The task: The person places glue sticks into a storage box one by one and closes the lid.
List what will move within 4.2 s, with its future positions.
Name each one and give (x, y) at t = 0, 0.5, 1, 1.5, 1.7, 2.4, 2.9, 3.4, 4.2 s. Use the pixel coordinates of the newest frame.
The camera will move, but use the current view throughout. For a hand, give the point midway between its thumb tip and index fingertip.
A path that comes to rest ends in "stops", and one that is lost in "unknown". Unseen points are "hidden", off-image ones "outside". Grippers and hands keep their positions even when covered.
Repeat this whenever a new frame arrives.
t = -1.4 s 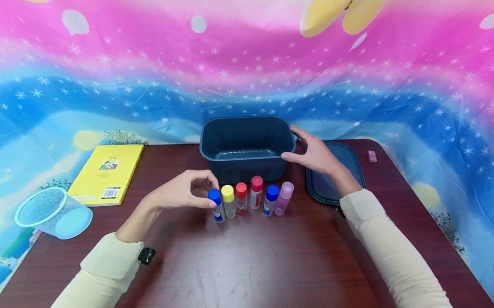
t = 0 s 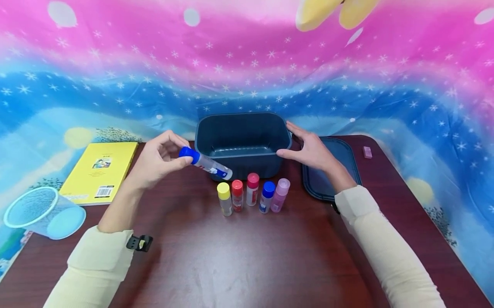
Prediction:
blue-capped glue stick: (205, 163) (207, 146) (213, 133) (223, 130) (227, 131) (233, 137) stops
left hand: (192, 154) (189, 132) (205, 118) (223, 114) (229, 116) (238, 123) (238, 125) (238, 122) (231, 118)

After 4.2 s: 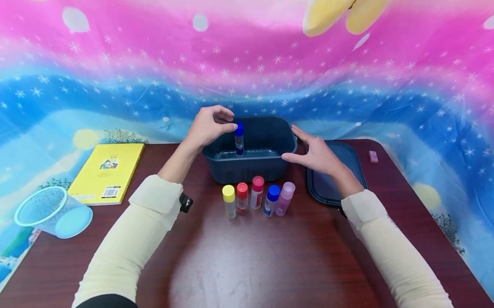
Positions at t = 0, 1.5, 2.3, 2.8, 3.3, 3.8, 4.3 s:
yellow-capped glue stick: (230, 202) (230, 202) (229, 202) (223, 190) (223, 168) (226, 159) (228, 141)
left hand: (237, 121) (229, 180) (233, 194) (223, 179) (214, 156) (209, 149) (209, 134)

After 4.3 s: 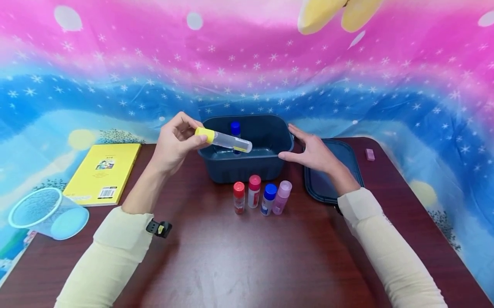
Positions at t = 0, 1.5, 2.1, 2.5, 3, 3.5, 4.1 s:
yellow-capped glue stick: (224, 140) (232, 142) (233, 145) (232, 146) stops
left hand: (205, 133) (238, 132) (239, 137) (237, 132) (232, 131) (239, 148) (244, 171)

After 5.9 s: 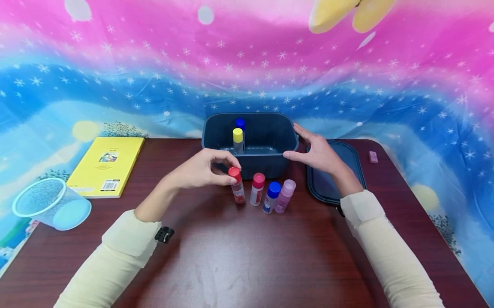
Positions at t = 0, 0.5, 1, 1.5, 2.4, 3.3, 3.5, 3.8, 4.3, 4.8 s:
red-capped clear glue stick: (237, 186) (234, 166) (232, 149) (231, 139) (233, 144) (236, 147) stops
left hand: (240, 176) (228, 153) (216, 137) (217, 128) (239, 139) (242, 144) (241, 141) (240, 141) (239, 139) (250, 155)

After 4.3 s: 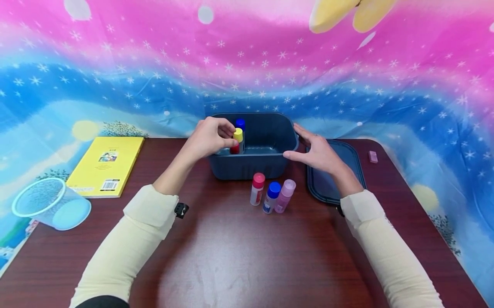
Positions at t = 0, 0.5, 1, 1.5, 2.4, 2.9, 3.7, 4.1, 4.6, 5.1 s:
crimson-capped glue stick with red and white label: (256, 189) (256, 189) (256, 189) (257, 190) (257, 181) (255, 167) (253, 151) (253, 139) (256, 128) (257, 126)
left hand: (239, 139) (250, 154) (257, 173) (263, 180) (260, 172) (250, 155) (237, 137) (233, 127) (243, 117) (255, 113)

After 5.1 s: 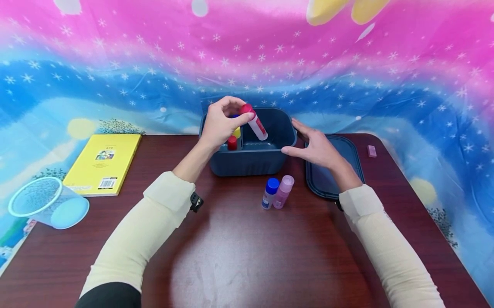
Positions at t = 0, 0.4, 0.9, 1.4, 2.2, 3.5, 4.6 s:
crimson-capped glue stick with red and white label: (255, 122) (257, 126) (262, 128) (265, 131) stops
left hand: (252, 109) (260, 111) (268, 112) (273, 117) (273, 118) (269, 111) (208, 106)

